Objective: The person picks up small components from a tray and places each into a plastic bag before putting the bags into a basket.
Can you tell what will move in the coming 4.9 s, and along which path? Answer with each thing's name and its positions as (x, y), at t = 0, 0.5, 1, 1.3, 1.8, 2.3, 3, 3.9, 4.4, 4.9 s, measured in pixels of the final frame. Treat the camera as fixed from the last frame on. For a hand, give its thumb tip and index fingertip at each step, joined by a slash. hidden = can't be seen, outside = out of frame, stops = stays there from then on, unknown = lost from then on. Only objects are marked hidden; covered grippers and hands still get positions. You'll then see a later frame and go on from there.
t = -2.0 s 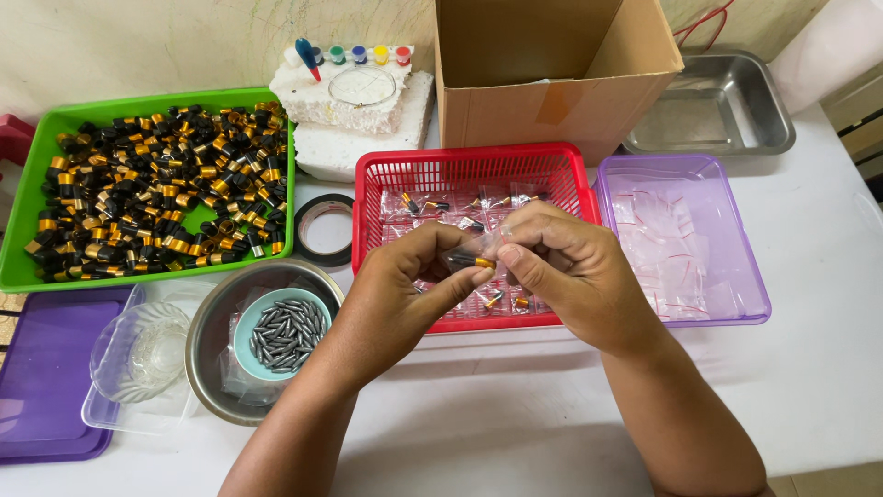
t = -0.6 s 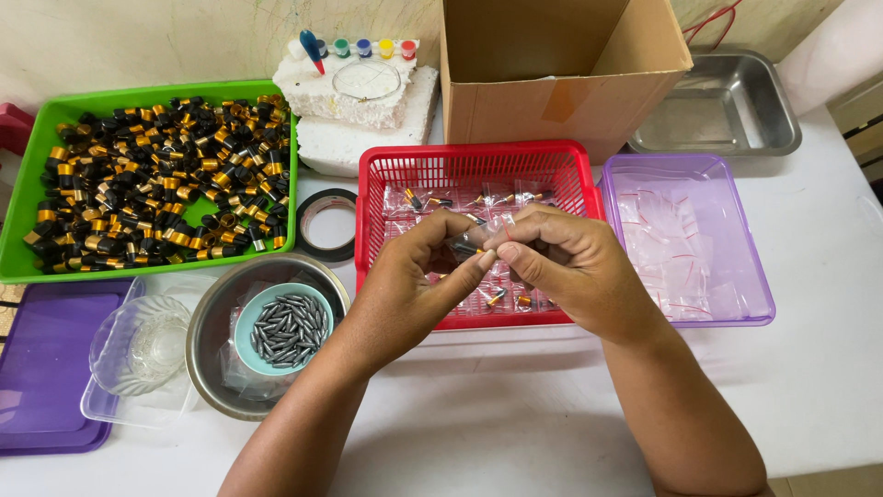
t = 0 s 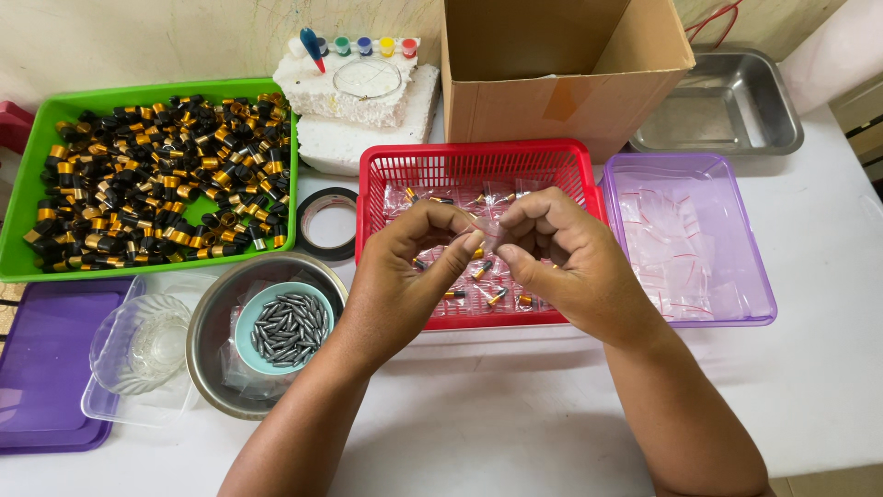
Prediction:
left hand: (479, 241)/(472, 239) (479, 241)/(473, 238) (495, 254)/(491, 241) (488, 247)/(483, 247) (492, 251)/(481, 251) (486, 254)/(478, 252) (487, 255)/(481, 254) (464, 242)/(458, 247) (459, 230)/(456, 234) (400, 225)/(393, 205)
right hand: (502, 255)/(502, 231) (503, 248)/(504, 246) (497, 258)/(504, 264) (498, 254)/(500, 259) (495, 256)/(499, 262) (493, 261)/(491, 267) (492, 264)/(491, 271) (505, 257)/(504, 255) (493, 247)/(477, 230) (563, 212)/(547, 209)

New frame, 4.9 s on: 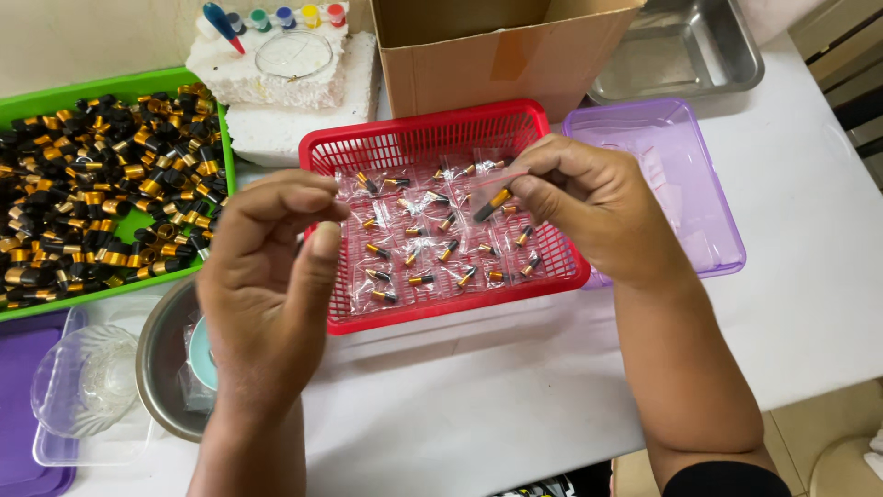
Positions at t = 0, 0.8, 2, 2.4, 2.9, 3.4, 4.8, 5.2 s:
left hand: (327, 228)/(318, 205) (155, 293)/(159, 268) outside/(64, 311) (96, 321)/(127, 301) (181, 327)/(192, 300) (359, 299)/(353, 275) (472, 314)/(477, 298) (473, 317)/(479, 299)
right hand: (515, 185)/(498, 184) (476, 139)/(468, 153) (353, 203)/(362, 202) (445, 191)/(451, 165) (551, 203)/(593, 187) (570, 202)/(590, 241) (582, 207)/(604, 191) (578, 207)/(598, 191)

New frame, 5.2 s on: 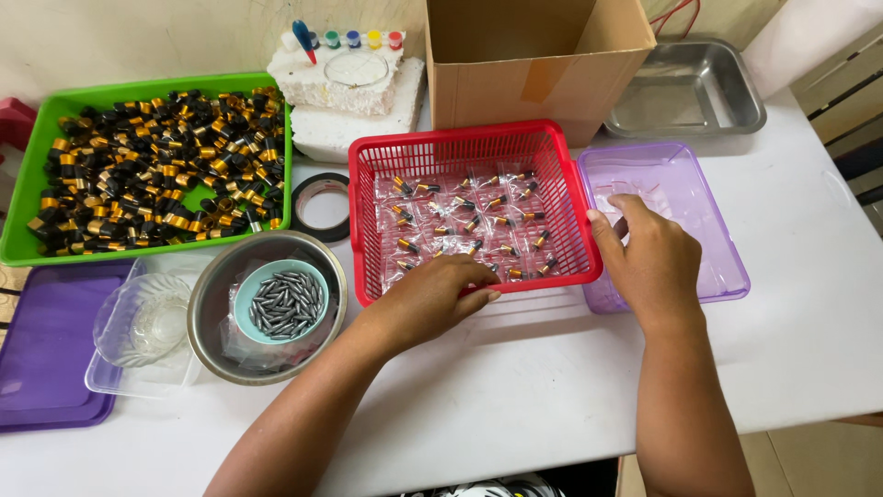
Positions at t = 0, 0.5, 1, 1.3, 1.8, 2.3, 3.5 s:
left hand: (491, 297)/(498, 285) (492, 295)/(499, 285) (492, 295)/(499, 285) (493, 295)/(499, 287) (495, 294)/(496, 288) (489, 298)/(486, 290) (257, 265)/(259, 270)
right hand: (592, 213)/(611, 202) (605, 208)/(621, 200) (611, 205)/(624, 199) (609, 211)/(622, 202) (615, 217)/(627, 203) (620, 214)/(628, 197) (571, 244)/(573, 207)

